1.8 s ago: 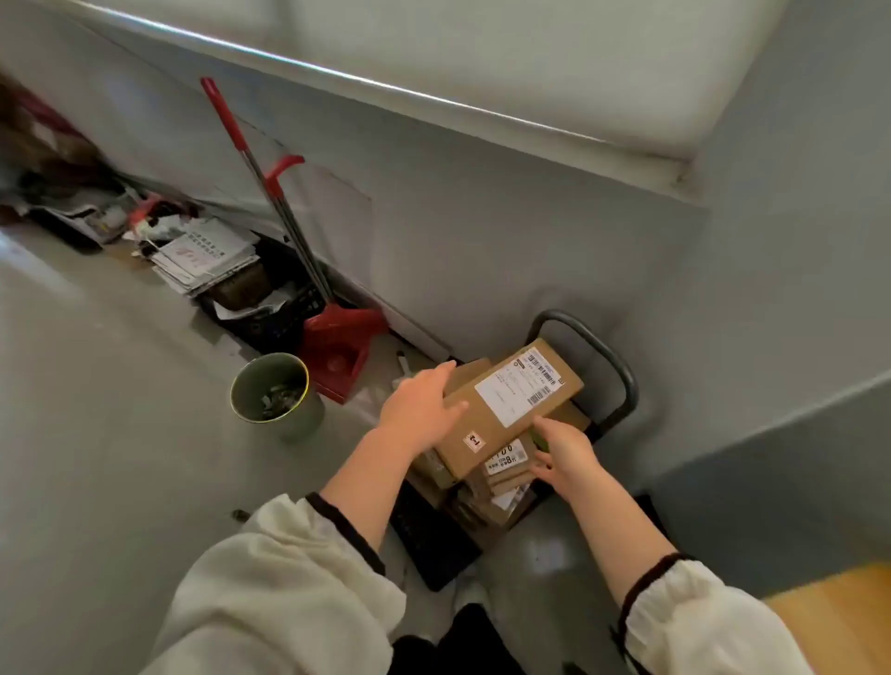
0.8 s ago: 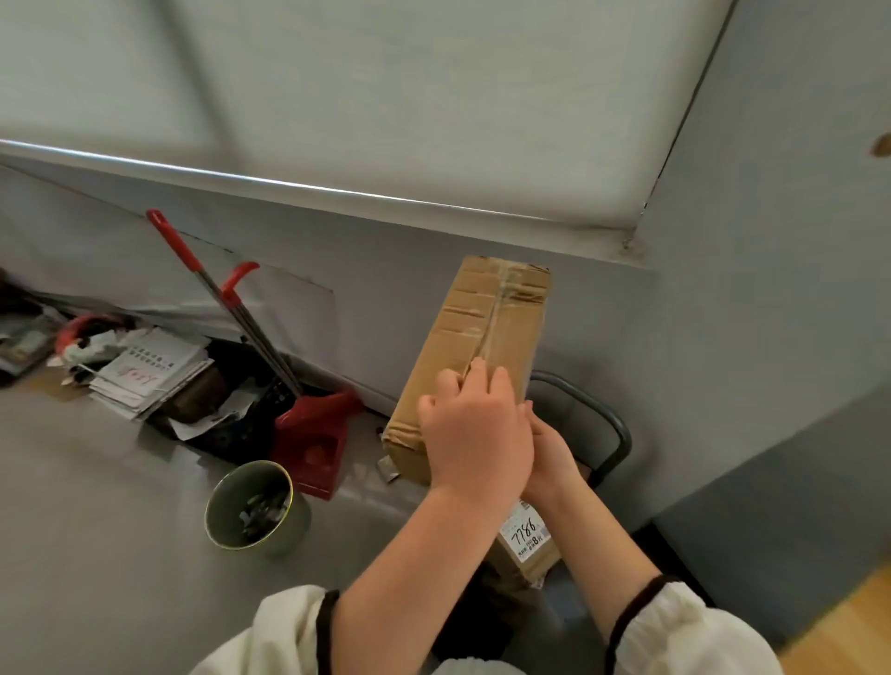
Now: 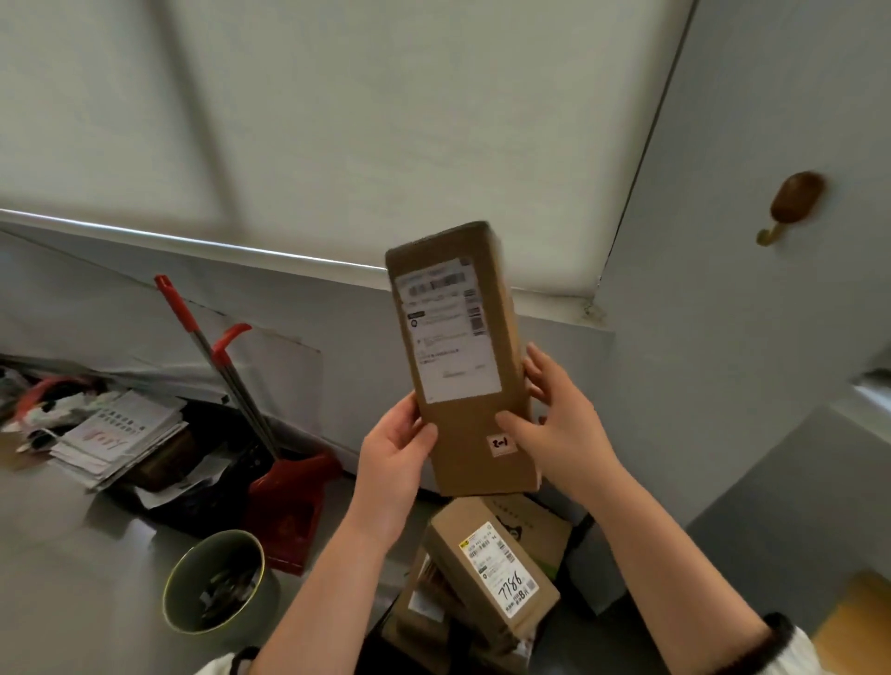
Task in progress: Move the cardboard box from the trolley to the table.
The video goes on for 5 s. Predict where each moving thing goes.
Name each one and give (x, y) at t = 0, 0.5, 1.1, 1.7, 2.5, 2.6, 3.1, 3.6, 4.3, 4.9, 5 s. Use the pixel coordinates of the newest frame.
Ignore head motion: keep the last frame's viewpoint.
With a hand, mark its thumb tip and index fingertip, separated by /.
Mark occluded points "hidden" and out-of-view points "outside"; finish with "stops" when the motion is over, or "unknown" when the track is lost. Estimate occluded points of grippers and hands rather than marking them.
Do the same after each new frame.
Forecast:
long cardboard box with 0967 sticker: (462, 359) (492, 333) (493, 389) (502, 332) (567, 378) (564, 388) (589, 405) (713, 469) outside outside outside
left hand: (434, 419)/(437, 384) (469, 409)/(457, 388) (466, 329)/(452, 352) (519, 358)/(463, 296) (538, 417)/(513, 366) (543, 423)/(514, 373) (566, 456)/(539, 392) (772, 529)/(705, 483) outside outside outside
right hand: (492, 412)/(524, 337) (527, 415)/(540, 381) (521, 336)/(541, 357) (570, 367)/(559, 355) (642, 417)/(574, 406) (638, 431)/(576, 417) (644, 463)/(632, 449) (818, 546)/(824, 518) outside outside outside

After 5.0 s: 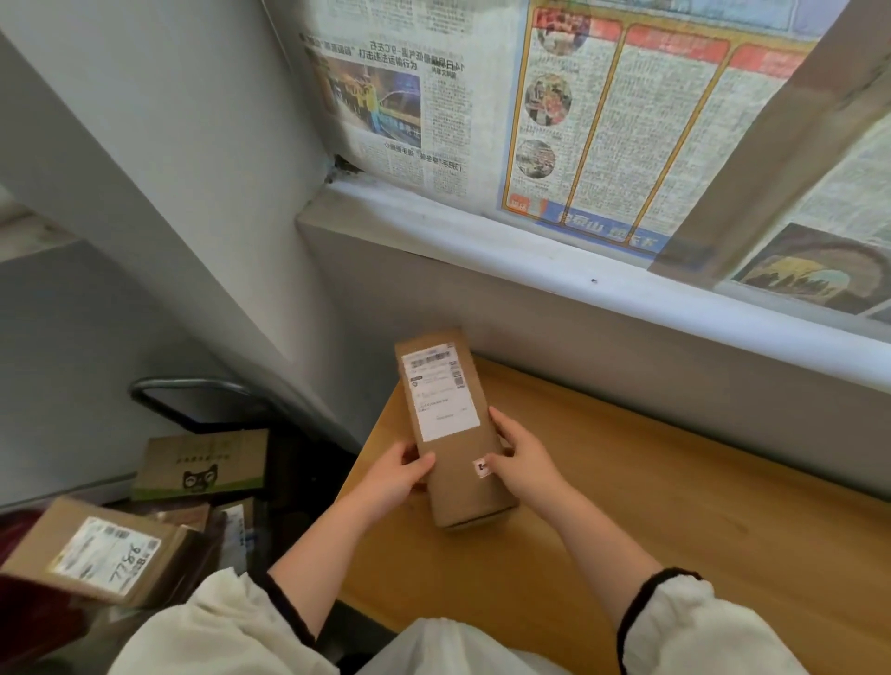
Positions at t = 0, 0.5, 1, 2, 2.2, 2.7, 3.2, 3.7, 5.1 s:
long cardboard box with 0967 sticker: (454, 429) (466, 406) (478, 363) (472, 349) stops
cardboard box marked 7786: (97, 554) (97, 554) (97, 554) (97, 554) (97, 554) (98, 546) (71, 540) outside outside
left hand: (434, 451)/(427, 445) (424, 402)/(380, 332) (450, 366)/(411, 332) (207, 442)/(163, 381) (1, 561)/outside (50, 553)/(6, 525) (25, 551)/outside outside outside
right hand: (489, 458)/(488, 406) (563, 426)/(564, 416) (538, 402)/(557, 372) (285, 472)/(284, 392) (110, 546)/(113, 469) (134, 558)/(187, 519) (108, 554)/(158, 522) outside/(2, 495) outside

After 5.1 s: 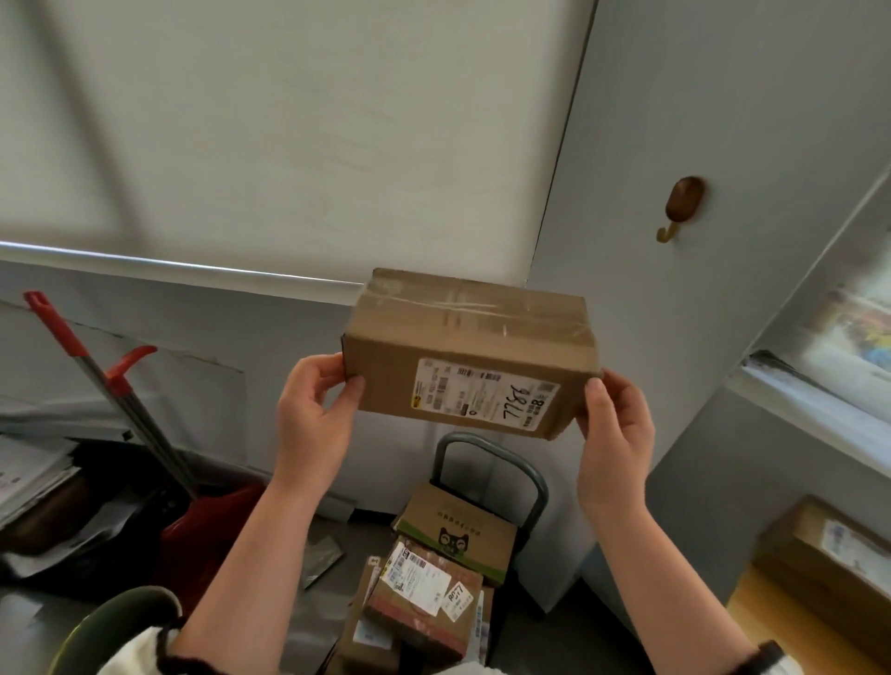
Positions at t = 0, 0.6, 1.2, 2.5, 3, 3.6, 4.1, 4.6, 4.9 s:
cardboard box marked 7786: (471, 355) (470, 358) (501, 436) (502, 383) (529, 393) (771, 570) (850, 648) (843, 659) (835, 659)
left hand: (359, 375)/(353, 362) (349, 310)/(349, 303) (438, 383)/(409, 342) (415, 359)/(392, 308) (439, 383)/(427, 351) (699, 516)/(695, 486) (806, 576)/(791, 548) (807, 589)/(797, 563) (798, 588)/(791, 565)
right hand: (590, 382)/(586, 371) (567, 381)/(581, 330) (576, 379)/(590, 415) (594, 339)/(587, 357) (626, 437)/(635, 369) outside outside outside outside

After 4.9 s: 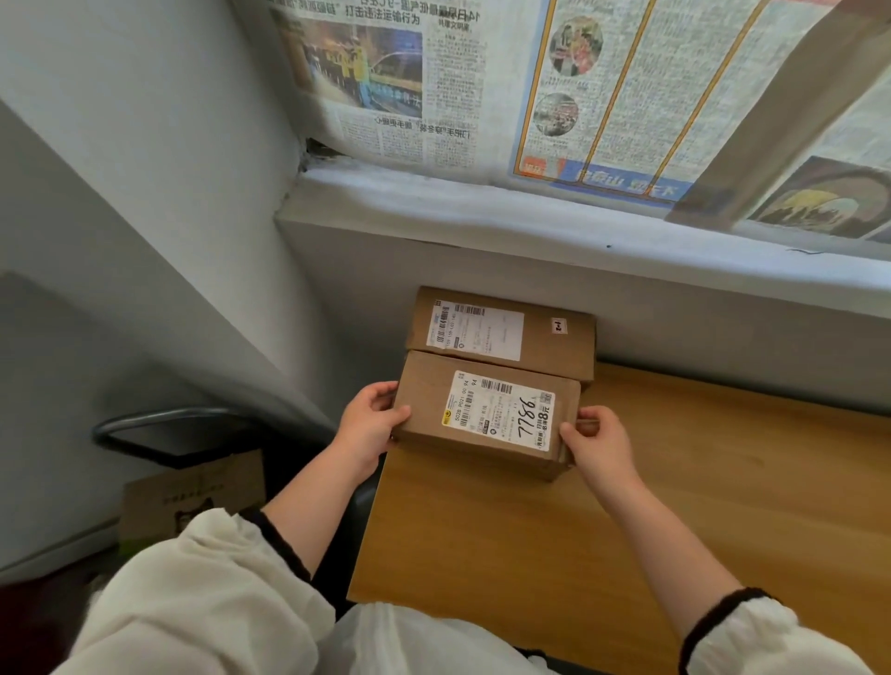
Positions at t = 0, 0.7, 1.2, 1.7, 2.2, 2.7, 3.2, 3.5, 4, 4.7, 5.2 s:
cardboard box with red tape: (166, 602) (166, 602) (166, 602) (166, 602) (161, 600) (169, 589) outside outside outside outside outside
left hand: (407, 406)/(401, 384) (407, 407)/(390, 385) (214, 418)/(194, 399) outside (52, 667)/(51, 652) (84, 665)/(70, 647) outside outside outside outside outside
right hand: (565, 422)/(573, 408) (564, 422)/(569, 412) (445, 414)/(471, 367) (93, 593)/(103, 519) (171, 595)/(193, 578) (186, 612)/(194, 601) outside outside outside outside outside

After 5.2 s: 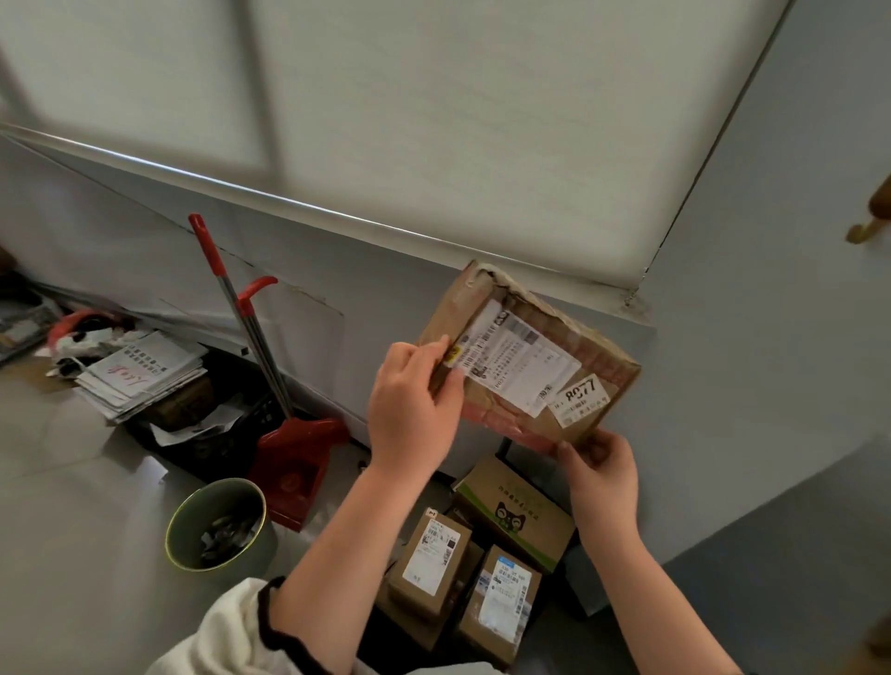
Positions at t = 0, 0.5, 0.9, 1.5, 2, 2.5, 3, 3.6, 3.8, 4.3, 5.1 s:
cardboard box with red tape: (526, 362) (522, 399) (537, 350) (611, 463) outside outside outside stops
left hand: (456, 360)/(445, 334) (416, 374)/(415, 396) (431, 351)/(453, 360) (537, 441)/(543, 438) outside outside outside/(826, 662) (499, 521)/(470, 455) (437, 505)/(405, 444) (390, 542)/(391, 558) (402, 567)/(403, 582)
right hand: (562, 438)/(580, 425) (561, 470)/(580, 434) (597, 422)/(609, 418) (686, 502)/(691, 517) outside outside outside (647, 550)/(655, 486) (564, 528)/(574, 472) (489, 538)/(491, 513) (442, 538)/(448, 525)

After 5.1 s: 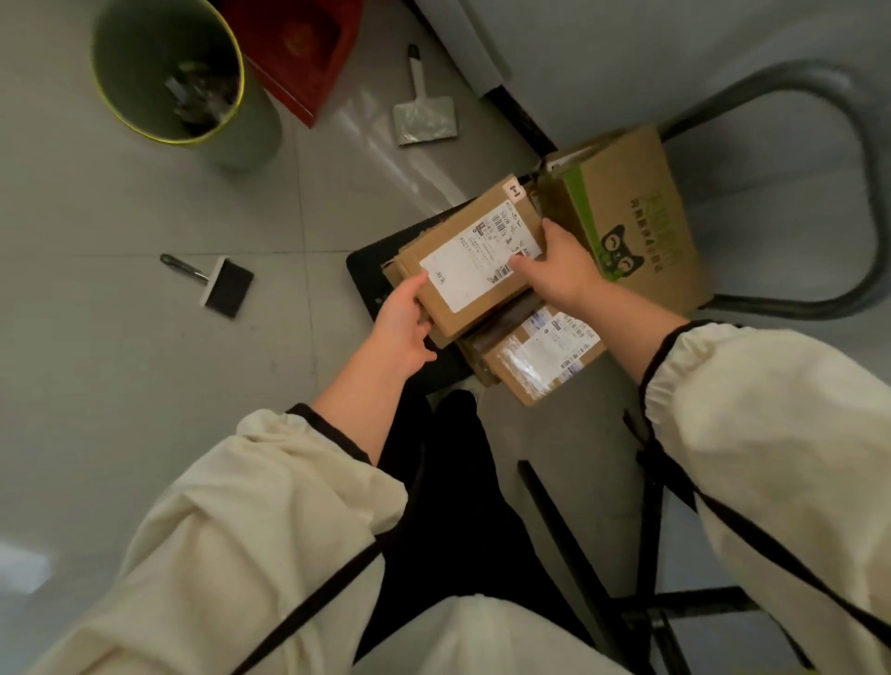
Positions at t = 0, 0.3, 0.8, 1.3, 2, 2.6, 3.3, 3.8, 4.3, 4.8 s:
small cardboard box with white label: (473, 257) (496, 187) hidden hidden hidden hidden hidden hidden hidden outside
left hand: (428, 274)/(426, 284) (421, 229)/(419, 218) unknown
right hand: (507, 255)/(523, 235) (560, 207)/(580, 178) unknown

